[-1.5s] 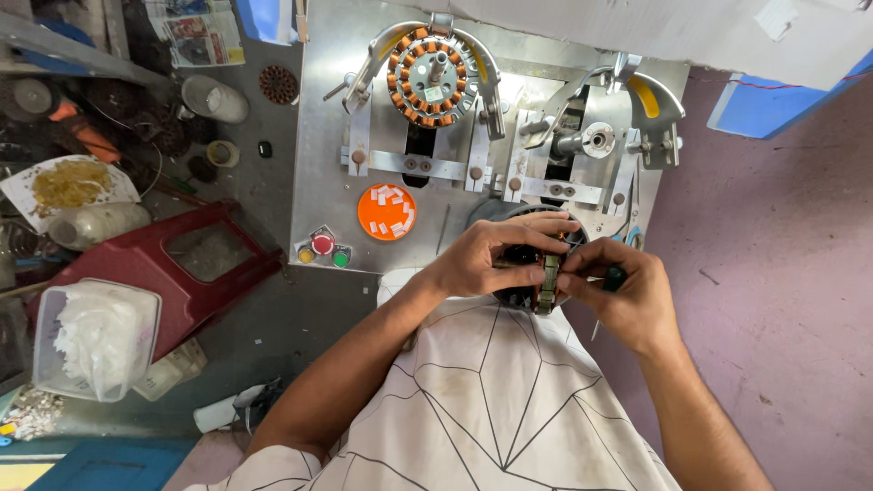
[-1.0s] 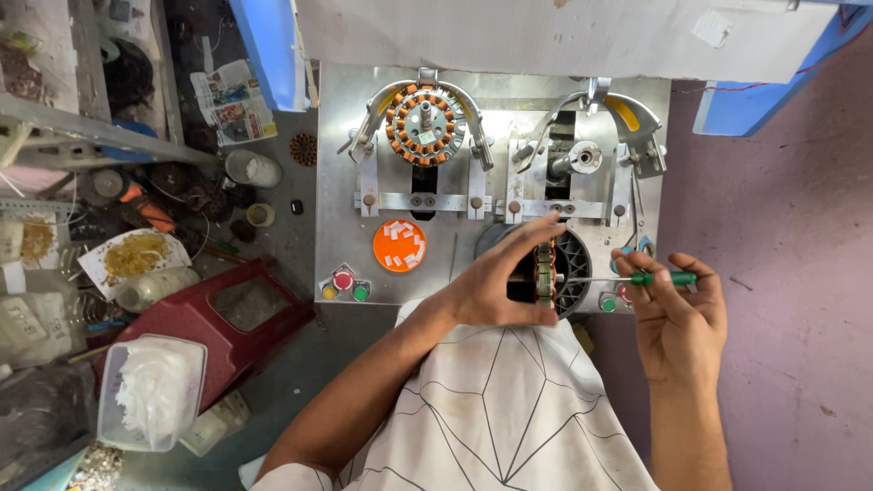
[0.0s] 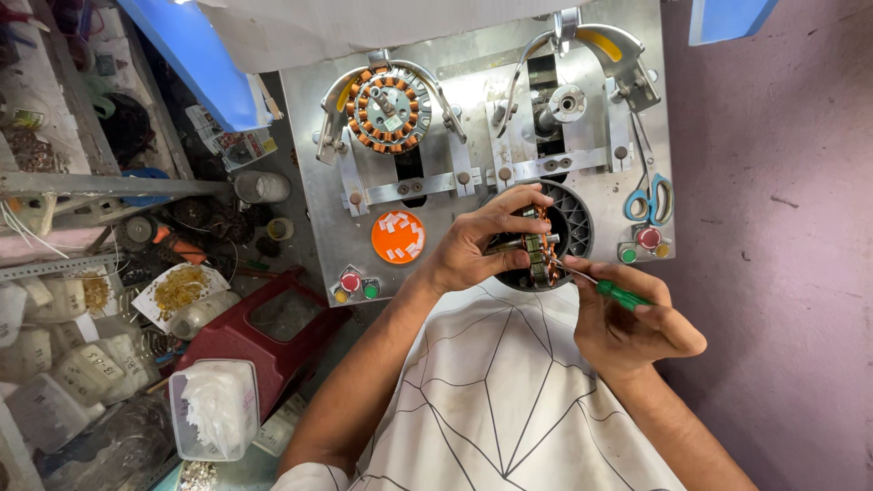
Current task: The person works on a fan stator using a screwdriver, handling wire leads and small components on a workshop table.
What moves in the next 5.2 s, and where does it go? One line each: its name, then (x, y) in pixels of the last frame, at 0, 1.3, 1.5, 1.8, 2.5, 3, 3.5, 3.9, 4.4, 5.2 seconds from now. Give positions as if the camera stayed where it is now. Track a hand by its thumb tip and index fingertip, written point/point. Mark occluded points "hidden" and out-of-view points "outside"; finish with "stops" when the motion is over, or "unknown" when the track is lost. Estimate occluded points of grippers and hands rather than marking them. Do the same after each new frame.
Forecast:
green-handled screwdriver: (608, 289) (580, 239) (616, 247) (680, 221) (646, 230) (599, 275) (618, 287) (600, 287) (600, 305) (588, 291)
small white insulating piece: hidden hidden hidden hidden hidden (471, 232) (558, 261) (558, 277) (550, 280) (552, 257)
left hand: (530, 267)/(546, 230) (531, 252)/(529, 182) (495, 242)/(486, 216) (389, 235)/(383, 226) (391, 239)/(386, 233) (455, 238)/(455, 231) (549, 266)/(546, 256) (548, 278)/(547, 270) (540, 282)/(539, 269) (535, 271)/(550, 233)
right hand: (577, 278)/(624, 299) (562, 252)/(580, 233) (593, 248)/(634, 234) (640, 224)/(718, 194) (619, 233)/(683, 192) (562, 263)/(559, 240) (571, 266)/(574, 250) (567, 273)/(572, 260) (557, 283)/(565, 271) (557, 263)/(565, 257)

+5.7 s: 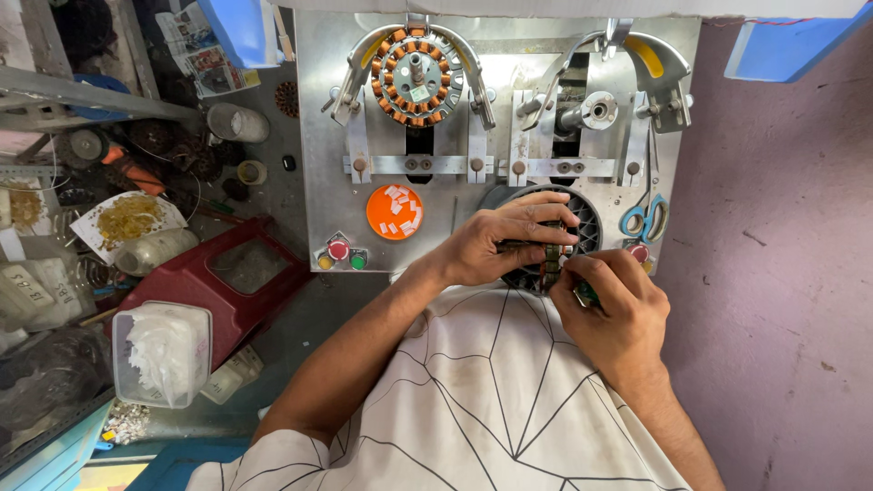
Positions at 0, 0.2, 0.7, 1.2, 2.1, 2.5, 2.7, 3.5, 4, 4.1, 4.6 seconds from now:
green-handled screwdriver: (584, 293) (584, 291) (577, 280) (630, 257) (616, 244) (650, 235) (674, 237) (624, 319) (617, 268) (664, 279) (628, 223)
left hand: (548, 263)/(572, 241) (547, 264)/(571, 243) (546, 263)/(570, 240) (543, 274)/(569, 239) (544, 273)/(568, 230) (533, 248)/(567, 229) (555, 291)/(572, 204) (548, 262)/(574, 232) (550, 259)/(575, 236) stops
right hand: (564, 273)/(571, 265) (562, 274)/(570, 262) (562, 273)/(567, 251) (576, 265)/(572, 252) (571, 258)/(577, 246) (626, 244)/(646, 209) (683, 237)/(708, 220) (589, 294)/(658, 329) (595, 266)/(628, 261) (612, 260)/(670, 251) (588, 243)/(631, 204)

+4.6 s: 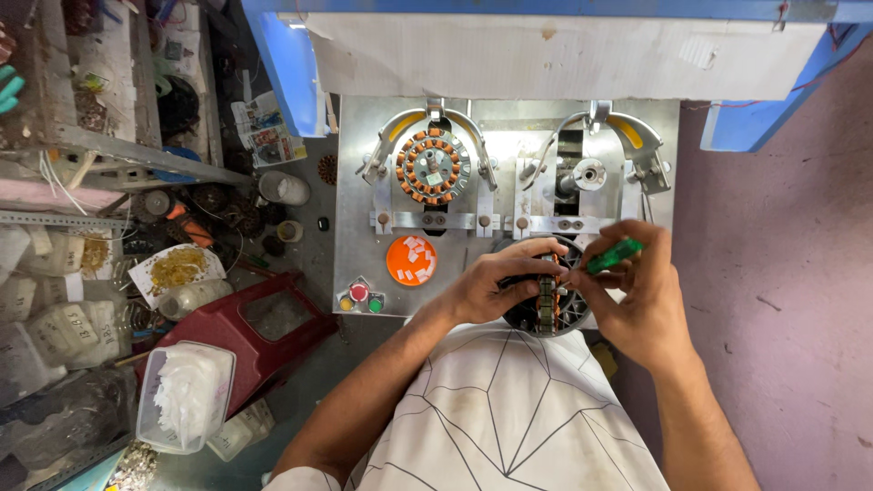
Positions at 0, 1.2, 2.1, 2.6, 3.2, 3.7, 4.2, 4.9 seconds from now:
green-handled screwdriver: (608, 258) (650, 304) (590, 315) (589, 327) (605, 344) (600, 341) (596, 338) (590, 335)
left hand: (542, 286)/(562, 267) (413, 259)/(413, 254) (521, 322)/(529, 327) (540, 309)/(536, 298) (546, 320)/(545, 305) (541, 311)/(548, 287) (543, 301)/(561, 272) (541, 304)/(560, 272)
right hand: (576, 276)/(609, 241) (631, 292)/(662, 256) (560, 303)/(565, 291) (560, 307)/(563, 300) (562, 319)/(568, 310) (562, 310)/(571, 303) (564, 300)/(578, 297) (562, 298)/(573, 295)

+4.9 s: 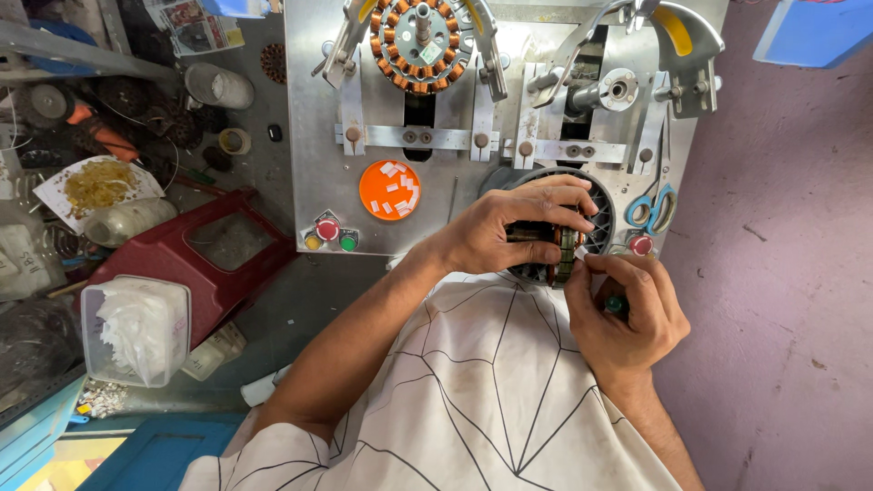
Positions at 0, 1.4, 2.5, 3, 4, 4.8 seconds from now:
green-handled screwdriver: (615, 306) (615, 291) (635, 233) (631, 242) (595, 253) (615, 321)
copper-wound fan stator with shaft: (563, 245) (563, 245) (566, 244) (568, 242) (537, 240) (539, 236)
left hand: (559, 267)/(588, 231) (562, 250)/(589, 226) (554, 268)/(582, 220) (556, 251)/(579, 211) (537, 287)/(576, 181) (520, 240)/(564, 210)
right hand: (583, 259)/(599, 259) (581, 258)/(591, 249) (584, 246)/(590, 236) (580, 248)/(590, 230) (605, 249)/(606, 233) (575, 282)/(668, 330)

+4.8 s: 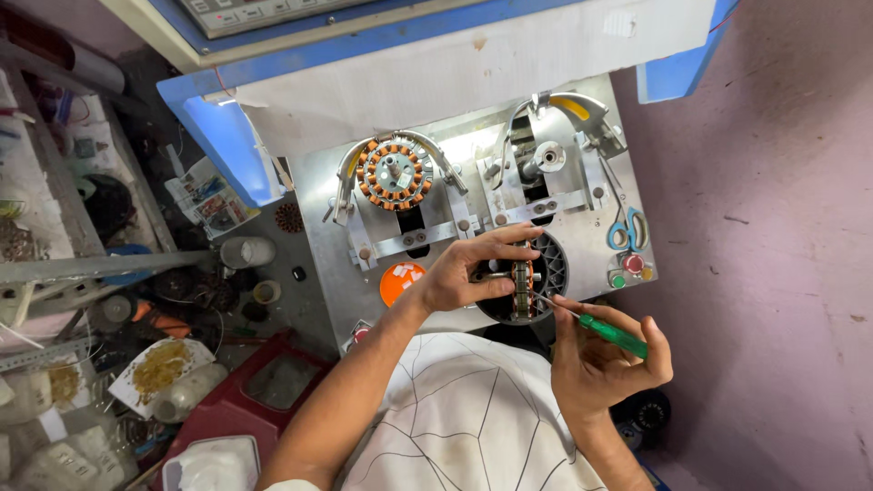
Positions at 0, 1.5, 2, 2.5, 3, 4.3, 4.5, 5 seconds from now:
green-handled screwdriver: (600, 327) (576, 292) (652, 296) (612, 307) (570, 331) (578, 319) (571, 315) (555, 317)
small white insulating piece: hidden hidden hidden hidden (522, 311) (540, 286) (533, 284) (530, 281)
left hand: (510, 290)/(532, 257) (516, 279)/(528, 249) (400, 286)/(394, 277) (407, 284)/(403, 281) (515, 315)/(509, 304) (514, 291)/(519, 251) (512, 286)/(532, 248) (518, 291)/(532, 262)
right hand: (563, 308)/(634, 319) (544, 277)/(595, 264) (636, 287)/(678, 275) (599, 294)/(627, 271) (525, 318)/(535, 302) (543, 294)/(552, 281) (538, 290)/(547, 282) (533, 287)/(541, 282)

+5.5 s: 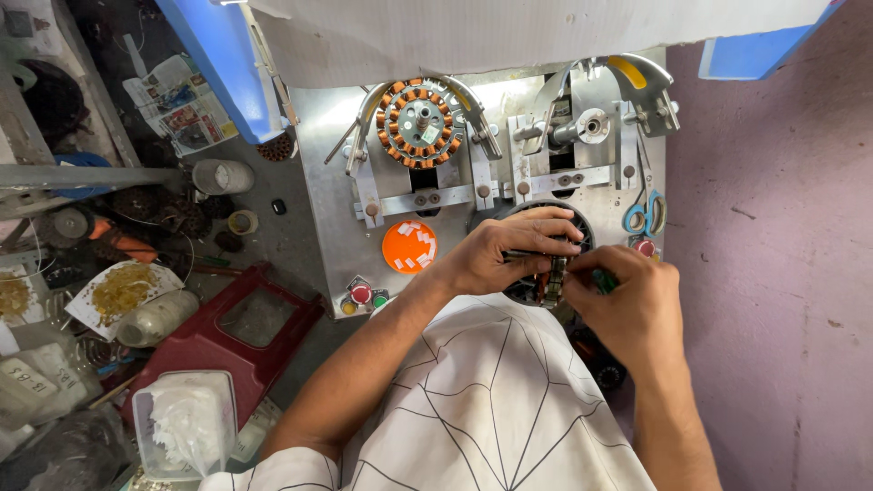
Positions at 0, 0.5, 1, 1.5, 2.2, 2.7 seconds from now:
green-handled screwdriver: (602, 280) (619, 261) (611, 259) (635, 268) (625, 342) (605, 343)
left hand: (551, 271)/(574, 249) (544, 278)/(569, 244) (545, 275)/(568, 240) (551, 296)/(575, 226) (550, 280)/(579, 225) (543, 275)/(578, 245)
right hand: (571, 279)/(573, 263) (575, 269)/(578, 262) (568, 269)/(573, 255) (631, 267)/(654, 233) (594, 311)/(663, 357) (583, 313)/(634, 355)

